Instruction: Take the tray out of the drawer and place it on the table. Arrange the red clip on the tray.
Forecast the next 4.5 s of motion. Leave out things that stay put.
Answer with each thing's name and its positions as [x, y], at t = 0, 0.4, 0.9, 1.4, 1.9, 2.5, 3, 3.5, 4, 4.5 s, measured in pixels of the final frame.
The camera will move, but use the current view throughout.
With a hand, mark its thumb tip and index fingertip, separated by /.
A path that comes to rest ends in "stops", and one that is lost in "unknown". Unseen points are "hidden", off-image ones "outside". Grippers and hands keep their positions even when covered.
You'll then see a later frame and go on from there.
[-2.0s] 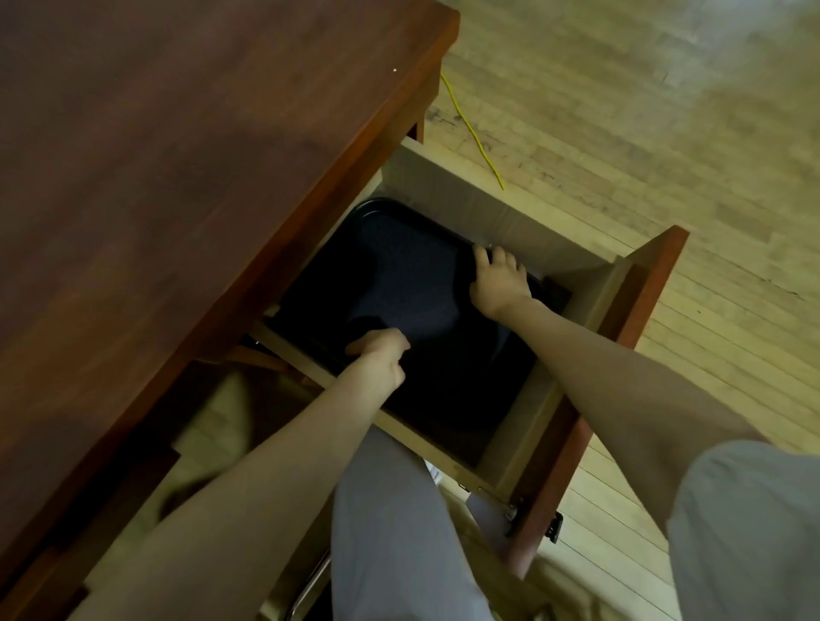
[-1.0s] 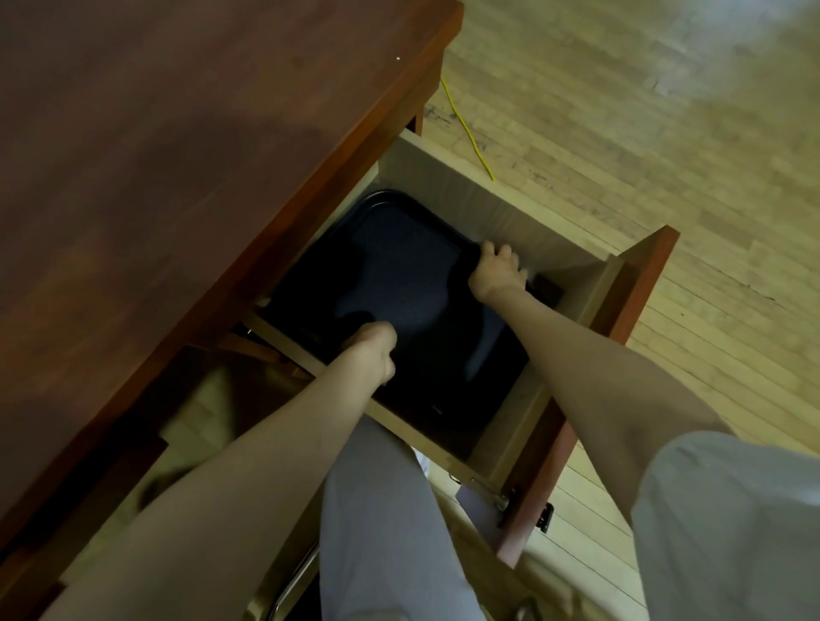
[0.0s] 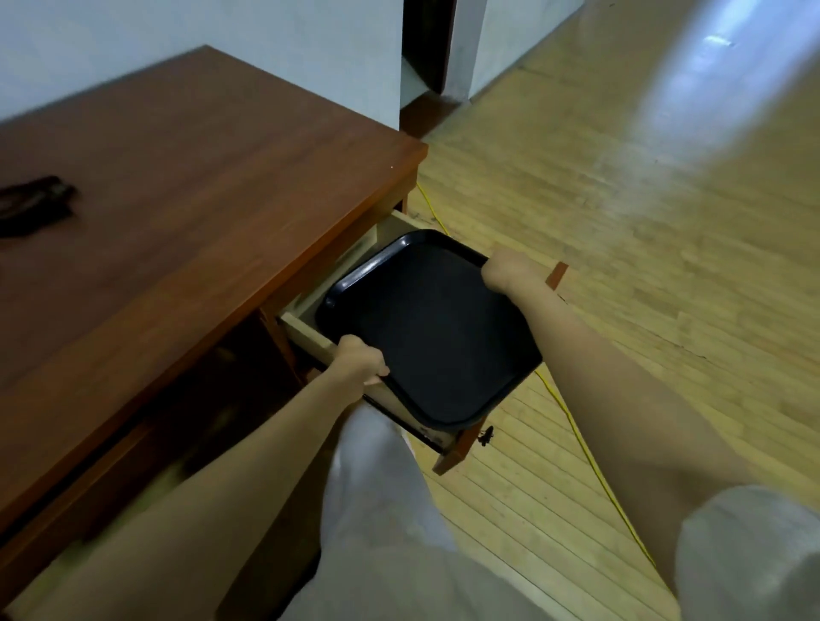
black plastic tray: [433, 328] [434, 324] [357, 302] [141, 327] [17, 383] outside outside outside stops
left hand: [383, 368]/[378, 358] [362, 362]/[350, 321] [272, 337]/[251, 284] [49, 396]/[5, 363] outside outside outside outside outside outside
right hand: [499, 272]/[491, 285] [506, 284]/[518, 291] [445, 265]/[444, 256] [264, 261]/[236, 242] [134, 263]/[97, 265] [119, 322]/[118, 284] [92, 298]/[87, 268] [22, 297]/[9, 268] outside outside

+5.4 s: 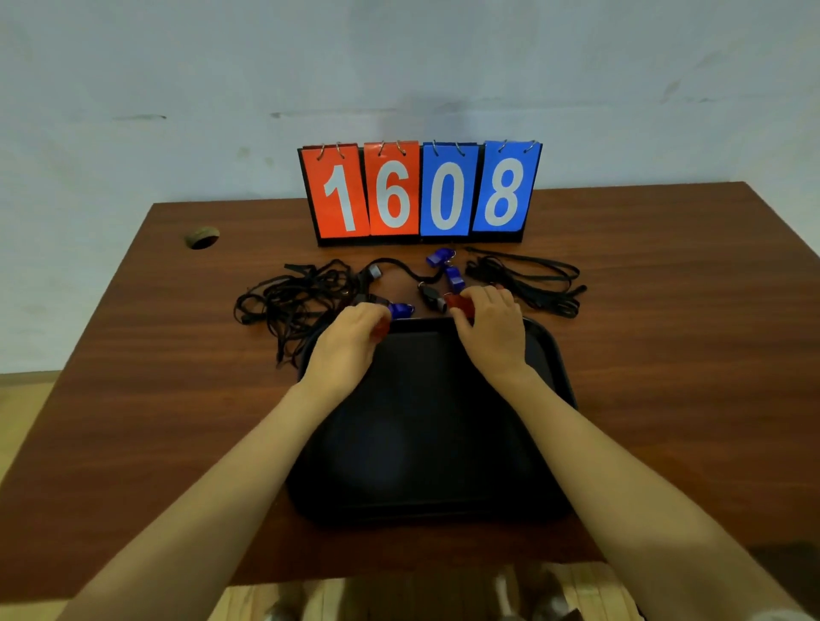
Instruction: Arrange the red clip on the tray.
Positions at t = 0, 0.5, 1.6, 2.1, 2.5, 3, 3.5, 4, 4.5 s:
red whistle-shaped clip: [381, 328] [357, 395] [326, 363] [330, 355] stops
red whistle-shaped clip: [459, 303] [439, 363] [361, 351] [357, 350] stops
left hand: [376, 338]/[387, 316] [336, 404]/[368, 376] [327, 369]/[328, 345] [320, 369]/[327, 349] [321, 365]/[325, 346] [330, 378]/[339, 348] [438, 312]/[436, 293] [448, 300]/[439, 278] [453, 301]/[453, 281]
right hand: [454, 305]/[464, 289] [429, 368]/[438, 352] [344, 360]/[352, 343] [353, 362]/[345, 338] [340, 363]/[347, 326] [369, 355]/[378, 323] [507, 303]/[512, 279] [495, 295]/[491, 275] [512, 296]/[512, 277]

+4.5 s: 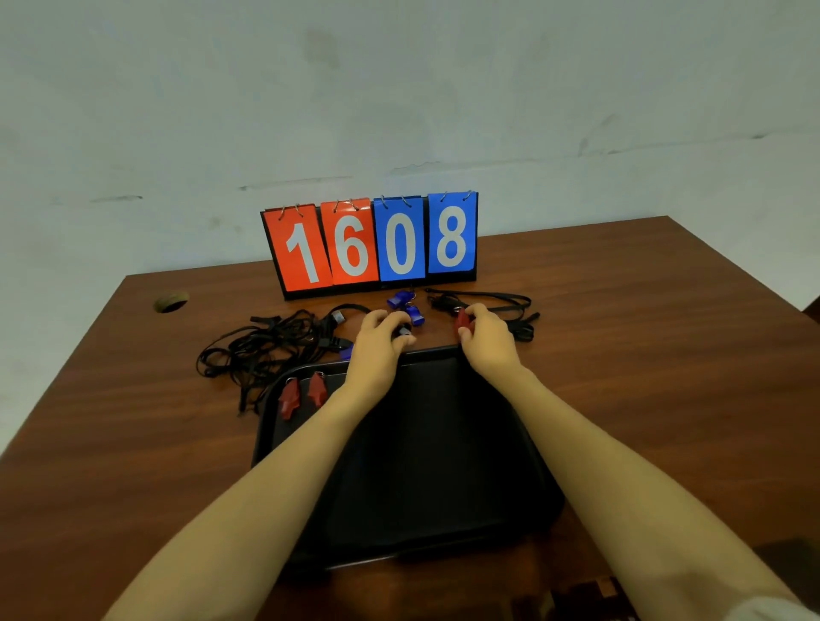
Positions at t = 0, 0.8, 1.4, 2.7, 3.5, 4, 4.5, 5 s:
red whistle-shaped clip: [464, 320] [441, 315] [453, 306] [344, 383] stops
black whistle-shaped clip: [402, 330] [407, 328] [410, 326] [303, 428] [364, 397] [383, 386] stops
left hand: [409, 332]/[408, 314] [413, 339]/[409, 321] [412, 328]/[414, 309] [300, 433]/[306, 403] [372, 413]/[364, 379] [311, 350]/[320, 346] [356, 376]/[362, 360] [346, 383]/[343, 364]
right hand: [468, 326]/[466, 309] [437, 329]/[448, 304] [445, 302]/[443, 285] [334, 384]/[357, 376] [363, 397]/[372, 387] [378, 383]/[388, 383] [381, 382]/[388, 371] [382, 382]/[392, 371]

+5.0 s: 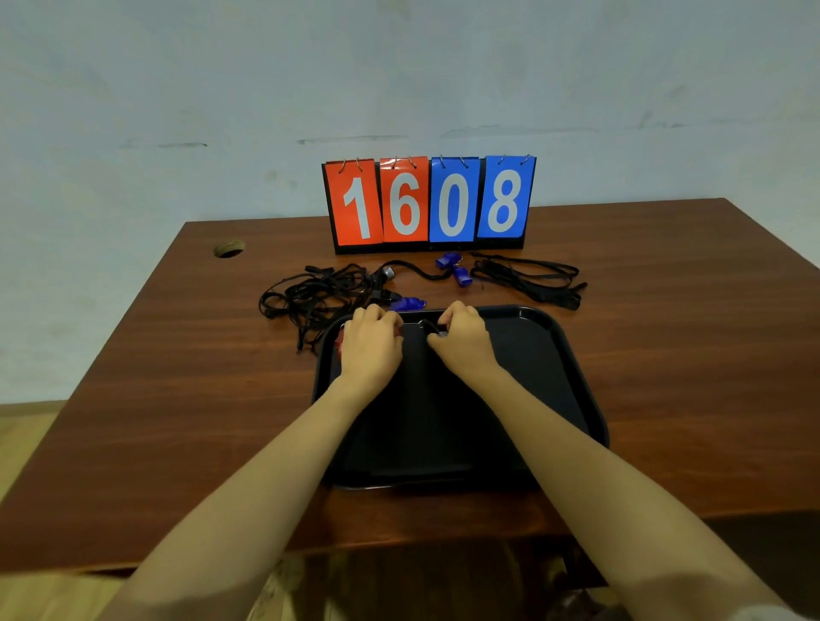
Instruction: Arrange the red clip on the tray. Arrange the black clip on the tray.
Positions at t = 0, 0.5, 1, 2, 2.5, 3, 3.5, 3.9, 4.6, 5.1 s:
black whistle-shaped clip: [433, 332] [414, 328] [417, 329] [425, 336] stops
black whistle-shaped clip: hidden hidden hidden hidden [415, 262] [407, 291] [399, 321] [406, 324] hidden hidden
black whistle-shaped clip: [383, 275] [383, 275] [383, 275] [384, 273] [441, 258] [459, 320] [441, 326] [439, 326] [452, 320] [464, 320]
left hand: [400, 330]/[396, 313] [388, 358]/[391, 327] [394, 346]/[390, 319] [370, 290]/[368, 279] [407, 266]/[408, 241] [414, 314]/[408, 299] [399, 324]/[391, 322] [413, 328]/[403, 329] [457, 326]/[447, 333] [446, 322]/[446, 319]
right hand: [432, 333]/[442, 323] [408, 325]/[430, 324] [407, 327]/[430, 328] [382, 278]/[381, 269] [443, 259]/[444, 241] [457, 321]/[471, 323] [439, 324]/[454, 326] [434, 324]/[454, 321] [451, 341]/[453, 315] [457, 339]/[471, 322]

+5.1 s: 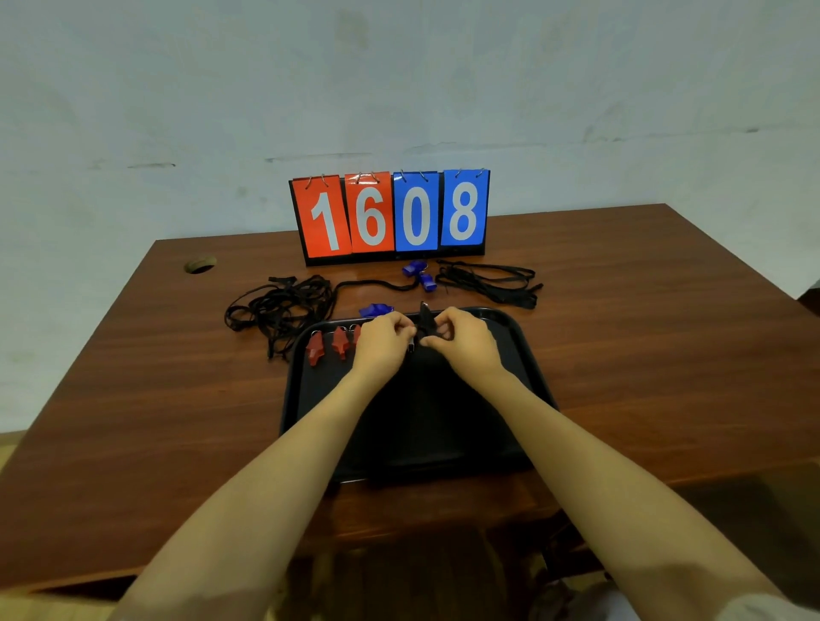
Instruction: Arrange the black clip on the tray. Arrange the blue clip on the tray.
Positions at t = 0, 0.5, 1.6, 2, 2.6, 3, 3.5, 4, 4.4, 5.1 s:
blue whistle-shaped clip: [375, 310] [375, 310] [382, 309] [385, 302] [409, 303] [430, 319] [434, 319] [418, 321] [417, 325] [437, 317]
blue whistle-shaped clip: [427, 282] [427, 282] [424, 279] [439, 277] [455, 299] [461, 319] [450, 322] [460, 326] [451, 329] [451, 331]
left hand: [410, 325]/[411, 322] [397, 346]/[398, 322] [382, 307]/[372, 302] [376, 296]/[378, 291] [406, 303]/[410, 289] [424, 319]/[424, 304] [426, 316]/[426, 303] [408, 317]/[408, 304] [412, 326]/[411, 312] [433, 316]/[429, 312]
right hand: [422, 340]/[435, 323] [426, 341]/[440, 327] [425, 282]/[427, 260] [436, 295]/[433, 273] [471, 288]/[464, 289] [477, 316]/[468, 309] [455, 336]/[453, 321] [453, 340]/[467, 328] [440, 342]/[460, 337] [431, 343]/[441, 320]

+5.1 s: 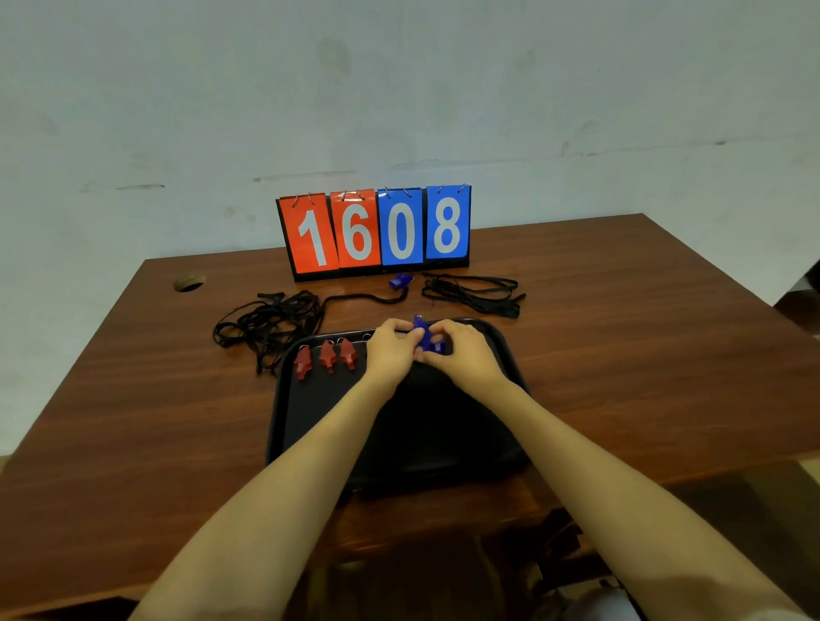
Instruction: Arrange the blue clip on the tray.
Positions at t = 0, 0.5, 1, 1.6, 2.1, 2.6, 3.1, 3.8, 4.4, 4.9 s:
blue whistle-shaped clip: [422, 329] [456, 335] stops
blue whistle-shaped clip: [401, 280] [401, 280] [401, 280] [401, 280] [399, 284] [418, 274] [442, 300] [456, 334] [471, 352] [476, 359]
left hand: [417, 328]/[413, 324] [420, 350]/[419, 327] [418, 352]/[420, 334] [403, 312]/[400, 297] [396, 286]/[386, 287] [406, 275]/[411, 272] [435, 307]/[437, 298] [448, 333]/[445, 327] [429, 356]/[434, 337] [452, 339]/[455, 321]
right hand: [416, 354]/[425, 332] [451, 346]/[464, 333] [451, 348]/[463, 339] [425, 294]/[422, 286] [412, 286]/[399, 269] [419, 274]/[419, 266] [439, 318]/[442, 316] [455, 353]/[458, 327] [490, 356]/[487, 354] [469, 364]/[473, 335]

